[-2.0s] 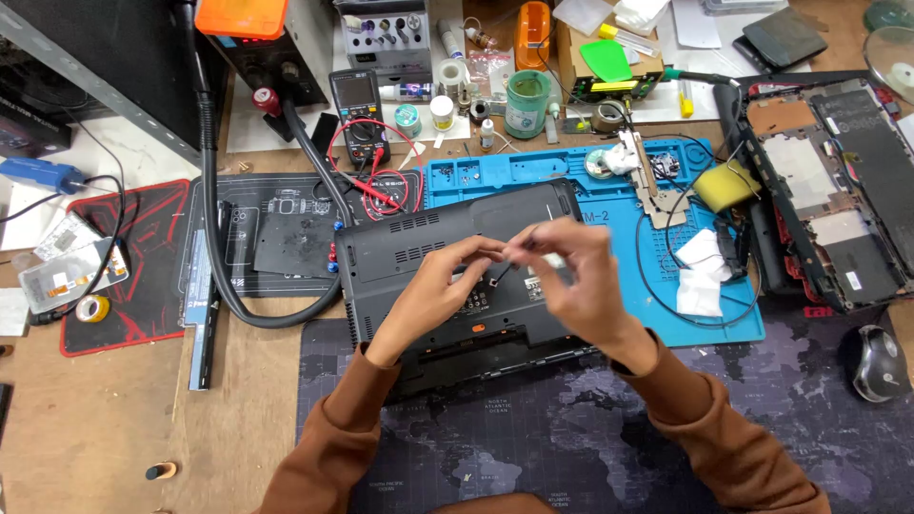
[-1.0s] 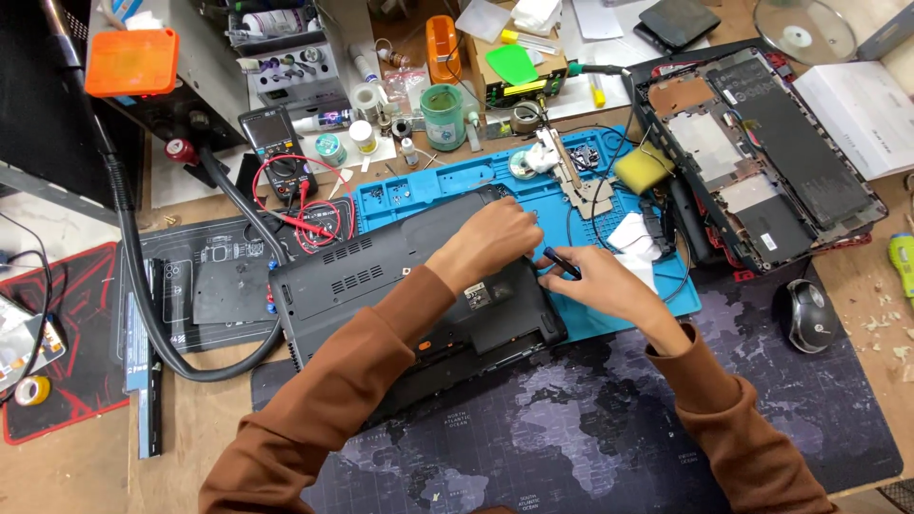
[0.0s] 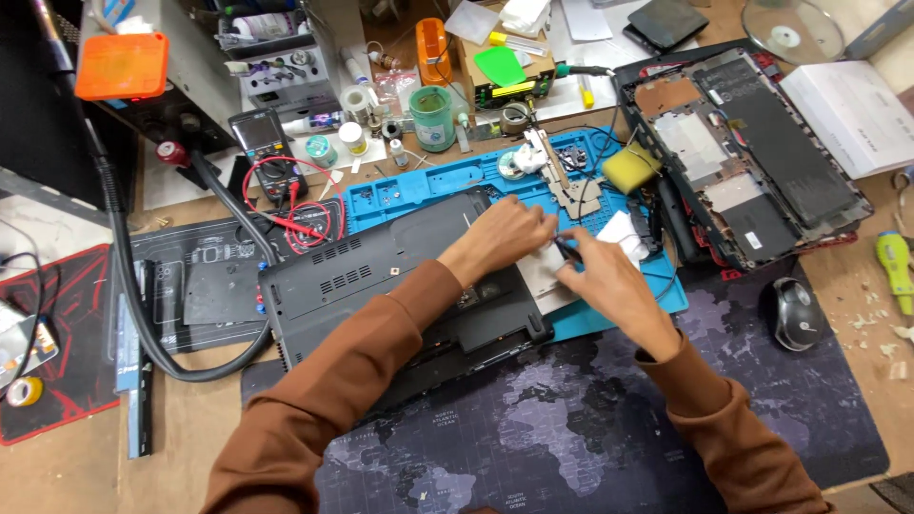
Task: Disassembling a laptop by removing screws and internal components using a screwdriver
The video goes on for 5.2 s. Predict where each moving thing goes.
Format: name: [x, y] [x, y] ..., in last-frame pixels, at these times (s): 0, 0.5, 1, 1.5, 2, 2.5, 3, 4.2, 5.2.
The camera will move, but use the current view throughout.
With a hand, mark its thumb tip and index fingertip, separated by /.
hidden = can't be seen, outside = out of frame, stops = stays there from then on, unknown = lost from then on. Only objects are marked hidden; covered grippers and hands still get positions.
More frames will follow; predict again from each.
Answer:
black and blue screwdriver: [570, 254] [617, 244] [677, 245] [620, 248] [477, 217] [331, 228] [178, 337] [122, 466] [119, 423]
silver optical disc drive: [547, 274] [575, 256] [601, 244] [506, 245] [321, 284] [143, 314] [14, 410] [10, 459] [26, 444]
left hand: [544, 231]/[539, 226] [580, 310]/[569, 216] [611, 298]/[613, 200] [543, 305]/[533, 196] [382, 269]/[412, 210] [167, 272]/[227, 255] [62, 364]/[45, 350] [12, 445]/[21, 444] [35, 403]/[18, 406]
right hand: [562, 272]/[555, 240] [607, 256]/[603, 234] [640, 239]/[633, 220] [591, 244]/[569, 223] [427, 223]/[416, 190] [285, 243]/[302, 234] [139, 367]/[147, 347] [60, 467]/[102, 424] [48, 414]/[66, 410]

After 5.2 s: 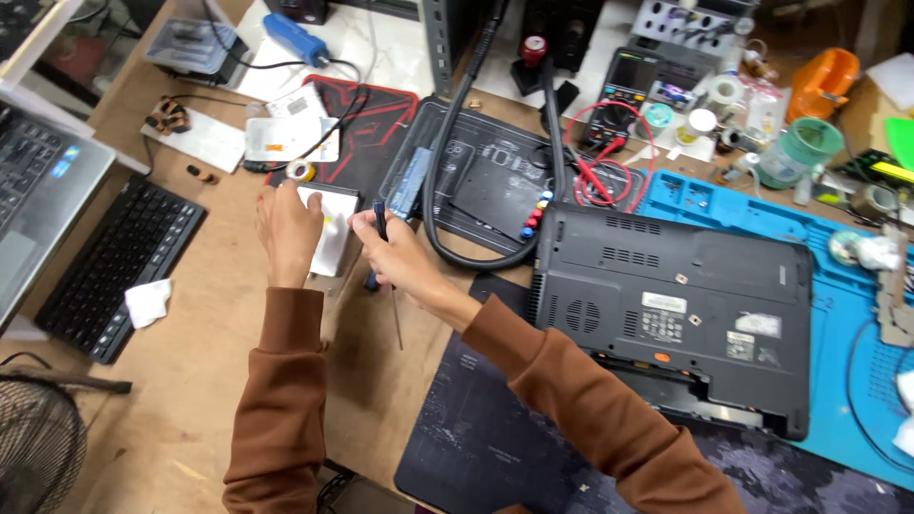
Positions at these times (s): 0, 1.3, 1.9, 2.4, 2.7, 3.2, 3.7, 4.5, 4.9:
black and blue screwdriver: [387, 257] [828, 266] [815, 263] [788, 255] [788, 260] [806, 263] [809, 256] [795, 264] [810, 263]
left hand: [315, 195]/[298, 188] [674, 279]/[686, 249] [682, 297]/[690, 263] [689, 291]/[690, 271] [689, 296]/[690, 273] [693, 293]/[692, 280] [696, 295]/[696, 279] [698, 294]/[695, 277] [695, 287]/[693, 280]
right hand: [357, 218]/[355, 221] [843, 256]/outside [814, 257]/[881, 239] [777, 250]/[837, 221] [778, 255]/[822, 248] [803, 247]/[835, 234] [818, 249]/[849, 240] [803, 256]/[835, 248] [815, 257]/[843, 246]

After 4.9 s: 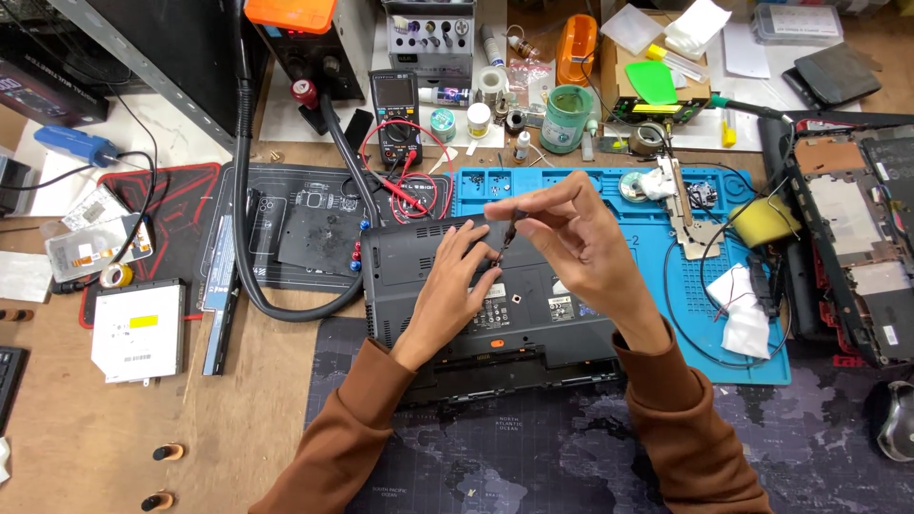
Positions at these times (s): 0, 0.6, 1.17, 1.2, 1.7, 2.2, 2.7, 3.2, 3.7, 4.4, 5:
black and blue screwdriver: [508, 237] [505, 241] [502, 244] [501, 246] [510, 239] [519, 218] [606, 174] [763, 129] [768, 137] [597, 214] [410, 414]
left hand: [499, 269]/[495, 264] [499, 275]/[497, 261] [502, 276]/[496, 259] [502, 276]/[498, 259] [504, 276]/[498, 260] [504, 275]/[497, 259] [514, 243]/[513, 240] [587, 183]/[589, 183] [590, 176]/[596, 175] [473, 260]/[482, 254] [395, 394]/[401, 377]
right hand: [514, 230]/[522, 216] [466, 264]/[458, 257] [498, 235]/[507, 215] [503, 232]/[510, 213] [511, 227]/[527, 206] [532, 210]/[539, 173] [616, 161]/[651, 117] [782, 114]/[849, 87] [790, 119]/[865, 92] [609, 196]/[663, 177] [412, 422]/[425, 411]

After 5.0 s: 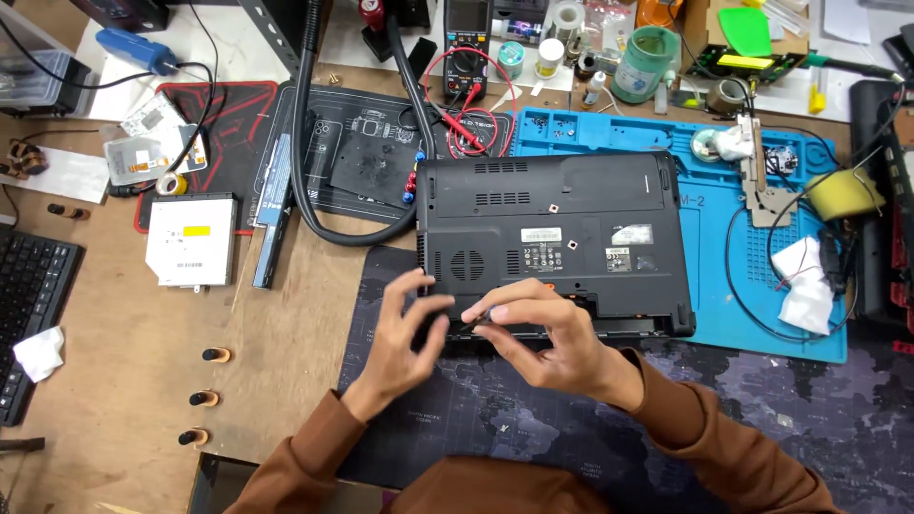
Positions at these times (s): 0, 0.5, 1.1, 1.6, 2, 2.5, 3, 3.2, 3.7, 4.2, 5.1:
black and blue screwdriver: [474, 321] [462, 326] [461, 331] [462, 336] [456, 363] hidden hidden hidden hidden hidden [687, 141]
left hand: [442, 317]/[450, 301] [456, 337]/[452, 327] [459, 340]/[453, 328] [459, 339]/[452, 331] [460, 345]/[452, 336] [461, 346]/[455, 333] [456, 343]/[453, 327] [462, 351]/[456, 317] [461, 347]/[447, 324] [455, 348]/[450, 313] [564, 185]/[560, 185]
right hand: [473, 331]/[493, 317] [463, 334]/[468, 319] [473, 343]/[476, 329] [474, 348]/[476, 337] [448, 388]/[456, 375] [449, 365]/[430, 360] [448, 369]/[430, 365] [441, 373]/[433, 374] [436, 388]/[433, 371] [439, 369]/[413, 363] [710, 136]/[798, 105]

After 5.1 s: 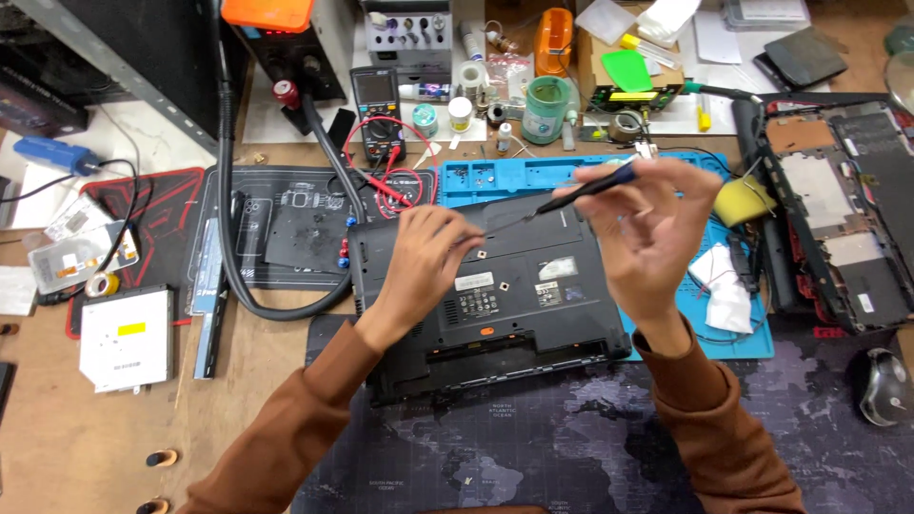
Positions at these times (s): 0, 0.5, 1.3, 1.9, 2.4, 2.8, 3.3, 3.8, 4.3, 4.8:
black and blue screwdriver: [560, 201] [683, 134] [650, 165] [647, 171] [656, 150] [628, 176] [628, 188] [643, 183] [629, 177] [641, 173]
left hand: [481, 239]/[477, 239] [548, 160]/[534, 168] [572, 186]/[565, 182] [566, 187]/[574, 186] [562, 194]/[572, 192] [563, 210]/[576, 198] [625, 196]/[650, 194] [634, 205]/[627, 202] [636, 209]/[627, 185] [633, 200]/[631, 200]
right hand: [580, 194]/[639, 164] [715, 125]/[794, 109] [651, 156]/[683, 117] [648, 159]/[684, 124] [673, 132]/[720, 102] [634, 163]/[666, 124] [627, 189]/[662, 169] [639, 176]/[671, 168] [632, 178]/[663, 160] [647, 171]/[664, 154]

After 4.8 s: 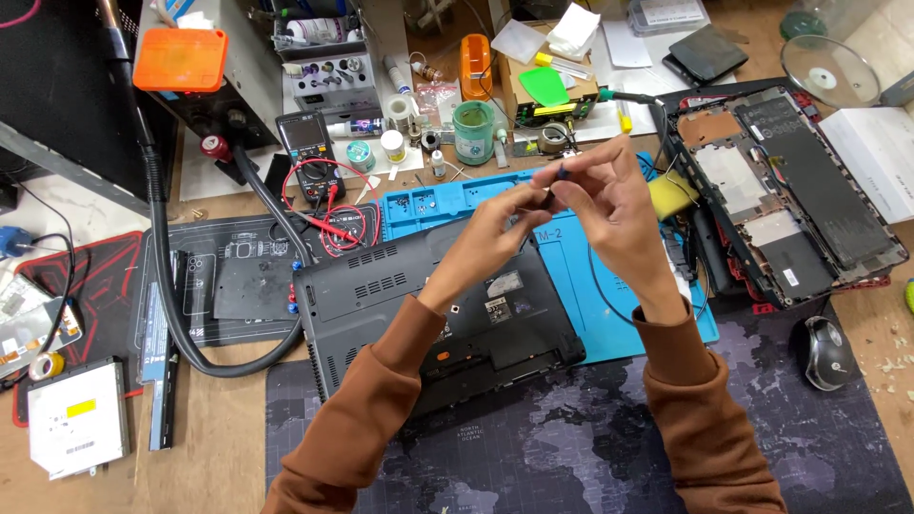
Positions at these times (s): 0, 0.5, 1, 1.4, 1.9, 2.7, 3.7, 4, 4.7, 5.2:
black and blue screwdriver: [550, 193] [547, 197] [547, 203] [541, 204] [604, 170] [680, 142] [694, 139] [697, 139] [584, 181] [403, 248]
left hand: [555, 215]/[554, 215] [552, 217]/[540, 216] [552, 225]/[532, 220] [553, 241]/[531, 210] [514, 223]/[516, 212] [508, 185]/[501, 192] [519, 194]/[506, 192] [510, 185]/[501, 192] [431, 218]/[438, 217] [338, 295]/[330, 267]
right hand: [555, 189]/[567, 173] [540, 201]/[559, 179] [543, 205]/[563, 184] [536, 207]/[553, 177] [631, 150]/[691, 130] [705, 129]/[767, 116] [720, 127]/[789, 112] [723, 126]/[791, 113] [605, 163]/[647, 149] [410, 231]/[441, 199]

